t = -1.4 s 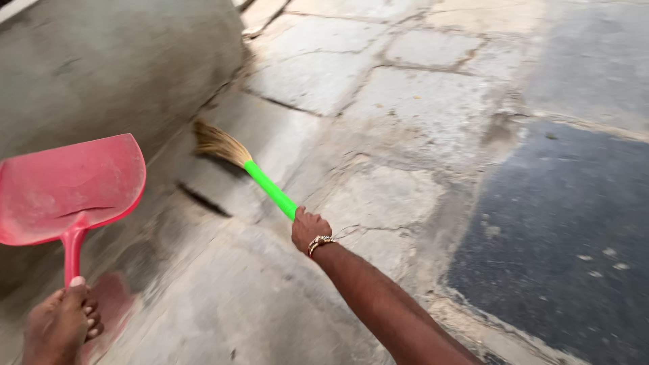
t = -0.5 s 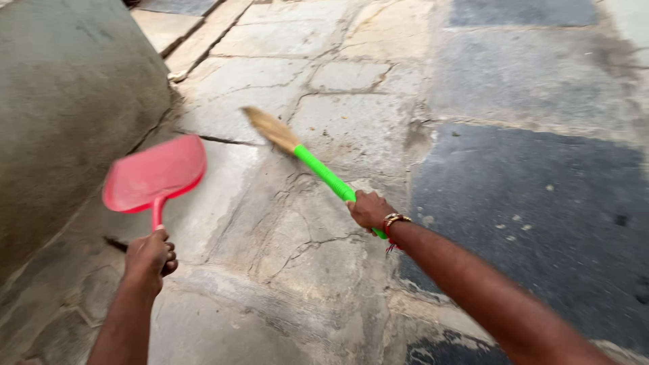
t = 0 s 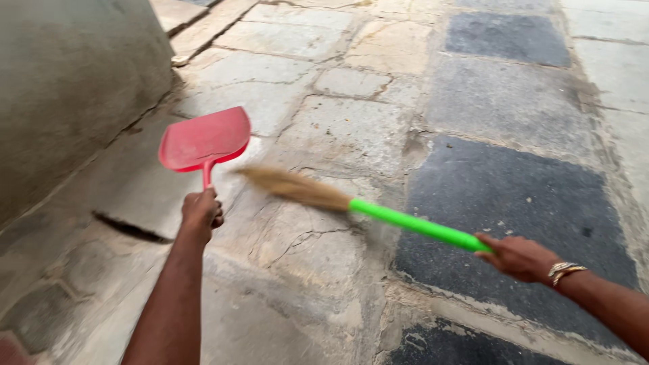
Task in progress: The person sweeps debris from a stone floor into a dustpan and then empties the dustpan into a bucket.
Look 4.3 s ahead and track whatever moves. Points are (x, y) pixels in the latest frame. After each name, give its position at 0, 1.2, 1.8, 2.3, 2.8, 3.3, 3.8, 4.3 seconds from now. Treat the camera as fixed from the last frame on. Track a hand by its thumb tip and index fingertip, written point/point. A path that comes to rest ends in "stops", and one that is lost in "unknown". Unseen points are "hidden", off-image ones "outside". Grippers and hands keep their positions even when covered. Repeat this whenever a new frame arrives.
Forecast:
red plastic dustpan: (205, 143) (186, 139) (198, 137) (181, 154) (263, 167) (238, 227) (241, 203) (262, 207)
grass broom with green handle: (363, 207) (469, 147) (392, 164) (427, 216) (367, 122) (403, 240) (378, 180) (393, 127)
left hand: (211, 186)/(217, 196) (184, 186)/(189, 200) (193, 185)/(196, 198) (179, 197)/(183, 209) (263, 211)/(267, 229) (248, 273)/(256, 291) (244, 270)/(252, 282) (257, 271)/(260, 288)
right hand: (479, 255)/(474, 239) (517, 231)/(522, 236) (409, 224)/(412, 236) (447, 313)/(448, 307) (414, 189)/(419, 199) (529, 308)/(532, 305) (498, 233)/(505, 234) (475, 177)/(488, 184)

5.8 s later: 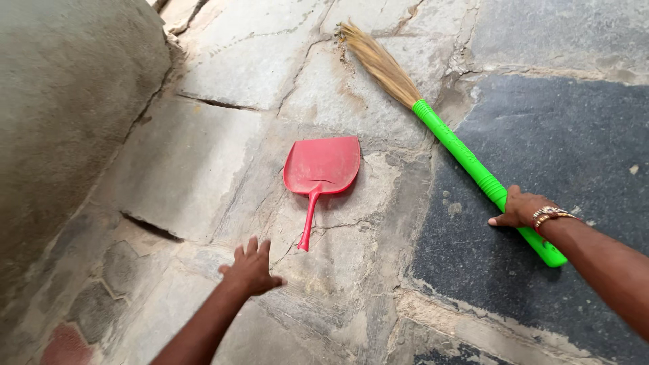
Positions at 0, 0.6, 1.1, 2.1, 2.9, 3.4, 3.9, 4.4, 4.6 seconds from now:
red plastic dustpan: (320, 170) (320, 170) (320, 170) (320, 170) (320, 170) (320, 170) (320, 170) (327, 162) (334, 148)
left hand: (286, 284)/(266, 243) (376, 282)/(359, 215) (369, 273)/(362, 218) (374, 286)/(363, 218) (377, 283)/(359, 215) (374, 282)/(357, 214) (328, 213)/(305, 193) (335, 219)/(327, 218) (341, 210)/(332, 208)
right hand: (490, 222)/(515, 195) (496, 229)/(522, 202) (503, 237)/(530, 208) (427, 134)/(421, 104) (433, 141)/(430, 104) (422, 151)/(406, 118) (438, 150)/(426, 109) (444, 158)/(459, 146) (448, 145)/(462, 138)

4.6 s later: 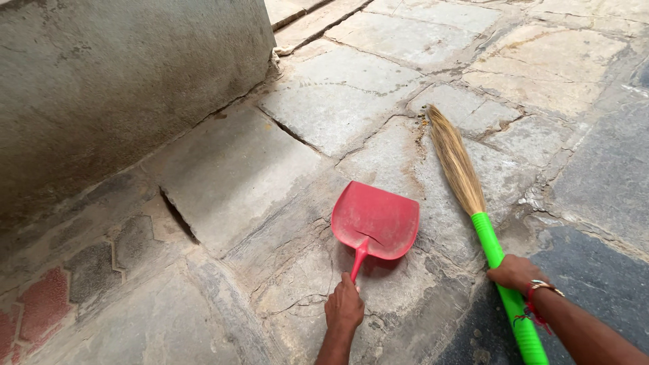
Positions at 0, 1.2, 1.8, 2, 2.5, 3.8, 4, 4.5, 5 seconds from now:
red plastic dustpan: (374, 223) (378, 214) (378, 220) (378, 220) (366, 234) (347, 233) stops
grass broom with green handle: (486, 233) (545, 204) (526, 226) (543, 220) (536, 227) (438, 221) (468, 203) (445, 230) (486, 214)
left hand: (356, 289)/(347, 282) (350, 250)/(348, 249) (353, 253)/(351, 252) (351, 254)/(349, 251) (338, 276)/(336, 268) (327, 276)/(323, 272) (328, 274)/(325, 270) (329, 272)/(328, 265) (328, 281)/(327, 278)
right hand: (489, 272)/(507, 270) (591, 226)/(588, 211) (625, 273)/(609, 241) outside/(640, 234) (630, 283)/(614, 249) (490, 254)/(493, 243) (571, 263)/(546, 226) (534, 276)/(509, 242) (549, 277)/(557, 262)

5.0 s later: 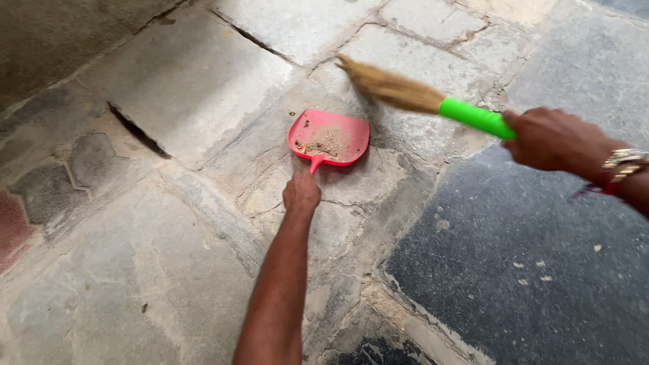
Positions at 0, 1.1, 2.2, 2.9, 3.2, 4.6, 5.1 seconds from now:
red plastic dustpan: (328, 140) (275, 165) (286, 215) (266, 260) (261, 282) hidden hidden
grass broom with green handle: (455, 109) (408, 136) (456, 201) (396, 265) outside hidden hidden
left hand: (310, 183)/(309, 182) (248, 210)/(246, 206) (264, 297)/(263, 284) (244, 343)/(241, 325) outside/(232, 353) unknown
right hand: (507, 149)/(514, 138) (503, 164)/(480, 133) (529, 321)/(502, 271) (463, 321)/(451, 282) outside unknown

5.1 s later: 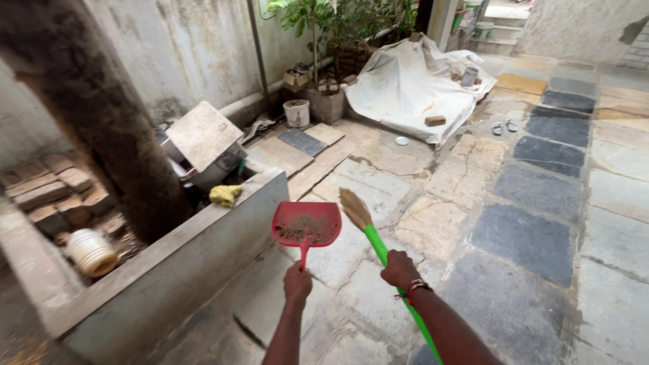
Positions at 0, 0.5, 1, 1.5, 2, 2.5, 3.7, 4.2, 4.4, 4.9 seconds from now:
red plastic dustpan: (306, 226) (313, 176) (306, 144) (307, 124) (308, 99) (302, 88) (292, 86) (294, 92) stops
grass broom with green handle: (374, 237) (378, 188) (359, 155) (350, 135) (348, 109) (338, 94) (326, 100) (321, 100) (326, 104) (322, 96)
left hand: (306, 268)/(304, 265) (317, 210)/(314, 209) (310, 170)/(308, 172) (308, 146)/(308, 148) (312, 120)/(311, 121) (306, 105)/(305, 105) (296, 97)/(294, 95) stops
right hand: (389, 270)/(393, 262) (388, 210)/(392, 205) (368, 174)/(370, 170) (359, 149)/(361, 148) (357, 120)/(357, 119) (346, 102)/(346, 102) (334, 101)/(335, 102) (327, 98)/(328, 100) (330, 101)/(332, 103) (325, 95)/(328, 97)

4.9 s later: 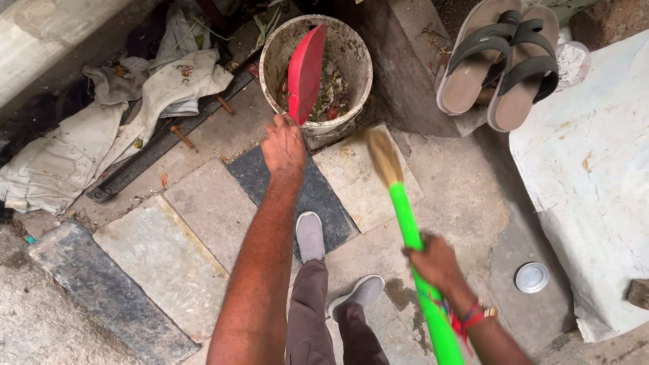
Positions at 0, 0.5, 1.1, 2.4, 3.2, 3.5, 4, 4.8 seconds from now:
red plastic dustpan: (305, 76) (295, 55) (299, 87) (325, 302) outside outside outside outside
grass broom with green handle: (401, 200) (400, 169) (401, 192) (424, 348) outside outside outside outside
left hand: (289, 136)/(281, 122) (282, 131)/(275, 107) (290, 165)/(285, 145) (324, 356)/(317, 341) outside outside outside outside
right hand: (404, 251)/(410, 252) (403, 210)/(410, 205) (405, 244)/(419, 221) outside outside outside outside outside

